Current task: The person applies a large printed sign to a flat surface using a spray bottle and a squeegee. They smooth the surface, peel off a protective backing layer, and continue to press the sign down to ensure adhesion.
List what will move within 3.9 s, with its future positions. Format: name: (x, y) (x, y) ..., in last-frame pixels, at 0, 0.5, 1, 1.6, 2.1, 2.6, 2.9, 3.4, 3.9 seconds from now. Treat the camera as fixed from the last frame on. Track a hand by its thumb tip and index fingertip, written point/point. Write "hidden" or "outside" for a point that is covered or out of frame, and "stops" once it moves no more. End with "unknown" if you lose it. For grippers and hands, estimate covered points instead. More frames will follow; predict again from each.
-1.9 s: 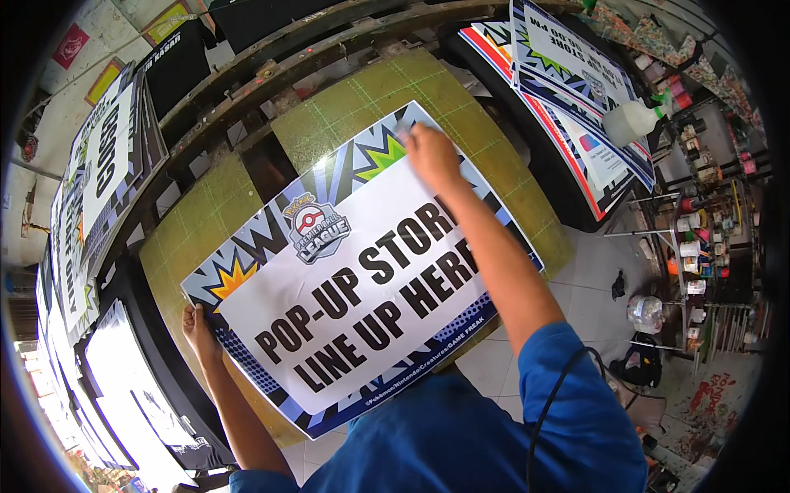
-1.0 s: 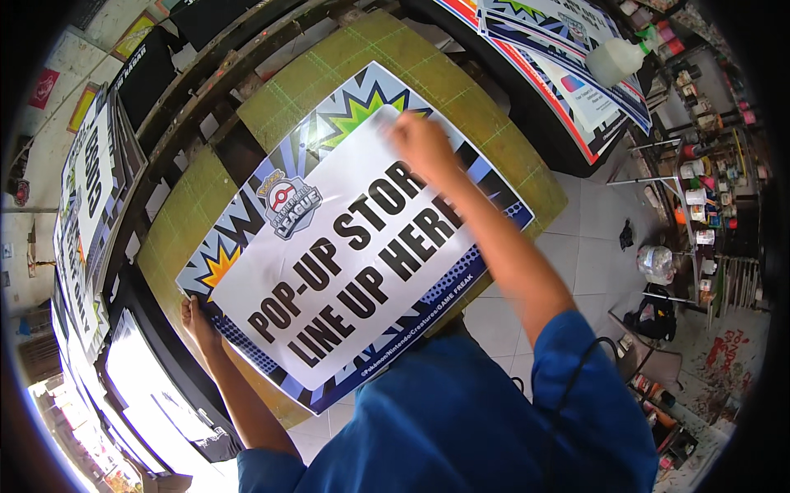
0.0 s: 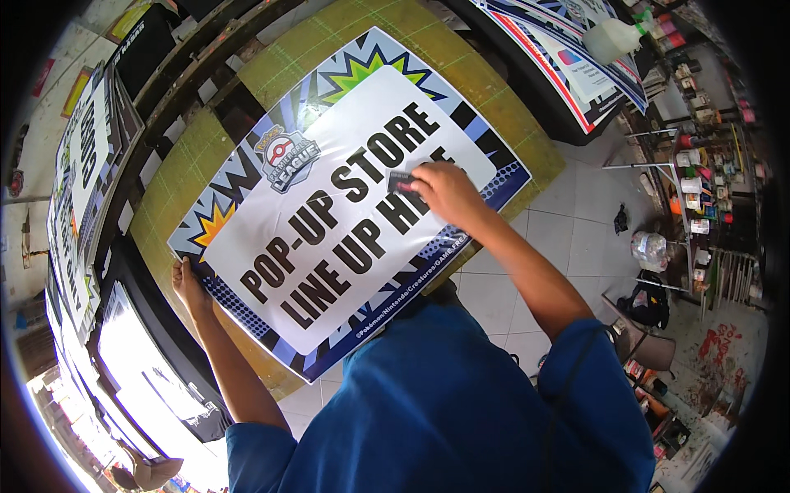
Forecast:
small dark squeegee: (402, 184) (425, 173) (453, 197) (445, 221) (433, 242) (455, 212) (411, 254) (392, 262) (400, 248)
left hand: (183, 258)/(186, 256) (182, 258)/(184, 258) (186, 252)/(187, 256) (184, 249)/(186, 252) (184, 245)/(186, 252) (207, 289)/(210, 274) (213, 273)/(215, 270) stops
right hand: (415, 182)/(418, 181) (434, 181)/(439, 178) (461, 203)/(465, 199) (454, 229)/(459, 228) (442, 245)/(449, 243) (462, 221)/(467, 218) (418, 260)/(425, 258) (397, 270)/(407, 268) (405, 257)/(417, 257)

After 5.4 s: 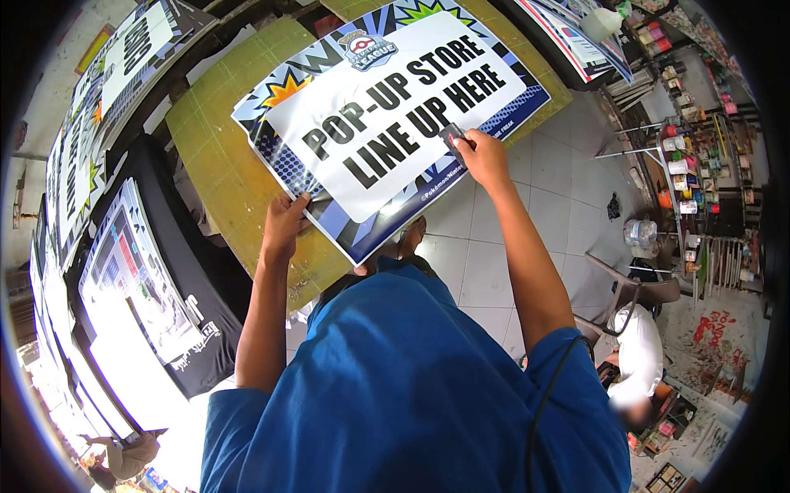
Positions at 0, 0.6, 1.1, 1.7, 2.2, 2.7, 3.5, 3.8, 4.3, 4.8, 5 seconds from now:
small dark squeegee: (453, 137) (465, 106) (436, 89) (416, 119) (428, 88) (400, 118) (444, 103) (399, 131) (415, 107) (403, 130) (374, 169)
right hand: (455, 140)/(464, 144) (466, 108)/(472, 117) (440, 91)/(452, 94) (418, 123)/(431, 126) (430, 93)/(442, 96) (403, 121)/(415, 123) (447, 107)/(453, 113) (403, 134)/(415, 140) (417, 112)/(429, 123) (406, 133)/(419, 140) (382, 172)/(399, 173)

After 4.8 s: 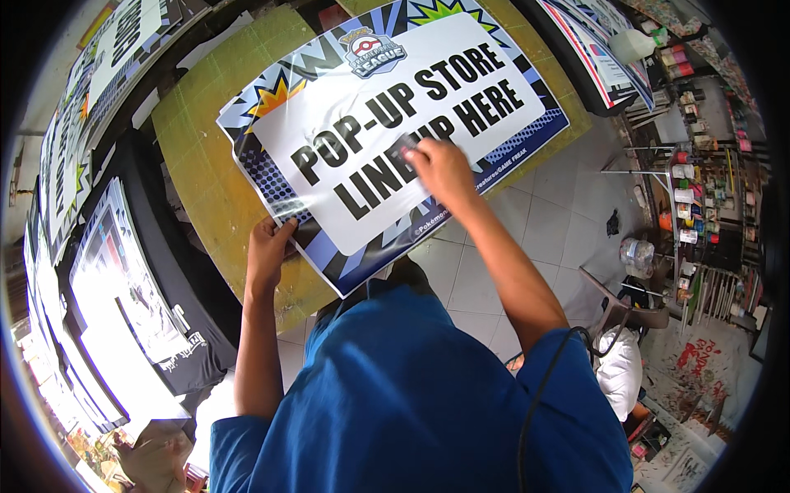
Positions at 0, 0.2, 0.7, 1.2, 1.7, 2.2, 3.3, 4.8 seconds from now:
small dark squeegee: (405, 148) (369, 191) (428, 176) (421, 188) (430, 183) (434, 181) (370, 245) (377, 234)
left hand: (293, 219)/(298, 217) (295, 218)/(299, 214) (294, 217)/(298, 214) (294, 215)/(298, 213) (291, 212)/(296, 210) (293, 211)/(299, 204) (298, 209)/(301, 208) (309, 222)/(299, 194)
right hand: (408, 153)/(422, 160) (377, 195)/(395, 197) (431, 179)/(443, 186) (427, 195)/(436, 205) (433, 190)/(443, 195) (437, 186)/(445, 191) (374, 252)/(388, 256) (381, 242)/(398, 249)

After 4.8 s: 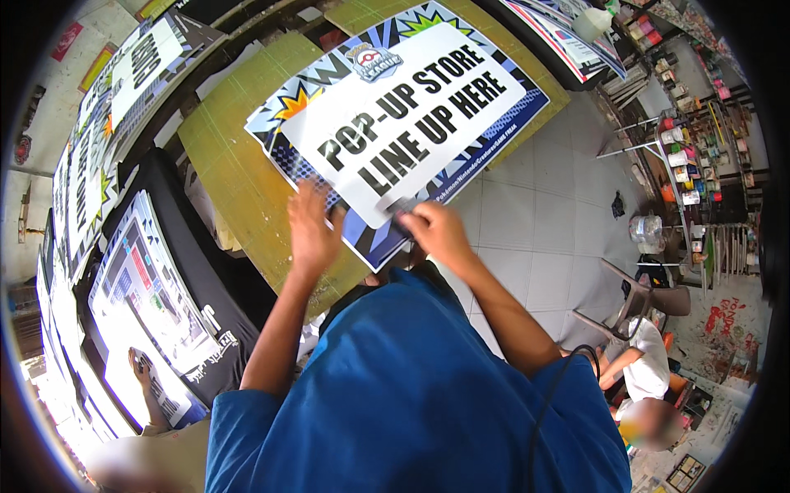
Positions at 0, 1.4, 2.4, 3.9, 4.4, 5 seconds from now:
small dark squeegee: (400, 212) (428, 168) (432, 170) (395, 67) (369, 77) (346, 69)
left hand: (336, 210)/(325, 185) (242, 115)/(242, 117) (238, 109)/(243, 111) (230, 120)/(242, 117) (234, 122)/(241, 123) (235, 133)/(239, 135)
right hand: (404, 218)/(420, 224) (432, 172)/(444, 179) (432, 171)/(445, 177) (398, 68)/(408, 73) (369, 76)/(382, 84) (348, 70)/(359, 76)

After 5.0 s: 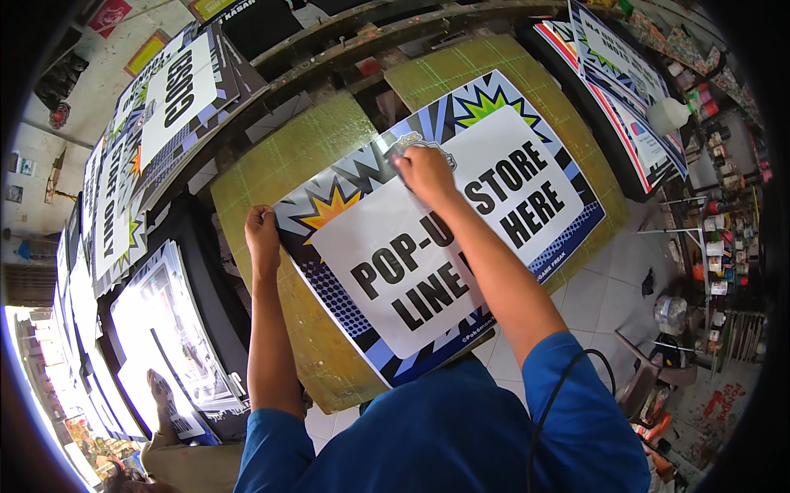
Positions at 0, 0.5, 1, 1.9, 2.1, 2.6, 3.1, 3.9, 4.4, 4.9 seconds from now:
small dark squeegee: (395, 157) (435, 117) (341, 164) (313, 189) (322, 184) (429, 173) (427, 176) (353, 196) (314, 225) (336, 191)
left hand: (269, 208)/(273, 210) (273, 210)/(275, 212) (274, 210)/(276, 212) (277, 211)/(275, 213) (277, 210)/(274, 211) (280, 210)/(277, 212) (290, 234)/(277, 224) (299, 242)/(299, 248) (298, 241)/(298, 251) (304, 251)/(302, 258)
right hand: (396, 160)/(409, 165) (430, 118)/(441, 128) (341, 170)/(352, 172) (313, 194)/(327, 196) (322, 183)/(338, 191) (427, 174)/(441, 178) (425, 175)/(438, 186) (354, 199)/(369, 200) (318, 222)/(332, 223) (339, 192)/(351, 196)

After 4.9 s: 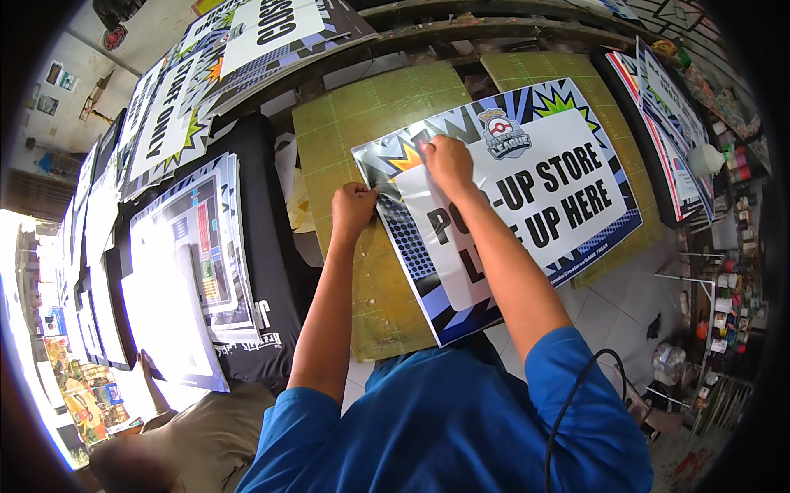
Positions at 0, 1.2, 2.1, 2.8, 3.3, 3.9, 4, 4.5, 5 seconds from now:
small dark squeegee: (422, 142) (512, 158) (439, 195) (496, 156) (426, 174) (439, 170) (439, 169) (438, 172) (416, 170)
left hand: (376, 190)/(370, 197) (386, 209)/(383, 215) (386, 209)/(383, 215) (378, 201)/(364, 173) (364, 159)/(353, 154) (363, 155)/(354, 157) stops
right hand: (426, 143)/(434, 151) (515, 162)/(525, 168) (443, 199)/(453, 203) (498, 160)/(506, 165) (430, 179)/(441, 181) (448, 169)/(456, 170) (447, 169)/(456, 169) (448, 172)/(453, 171) (430, 171)/(427, 171)

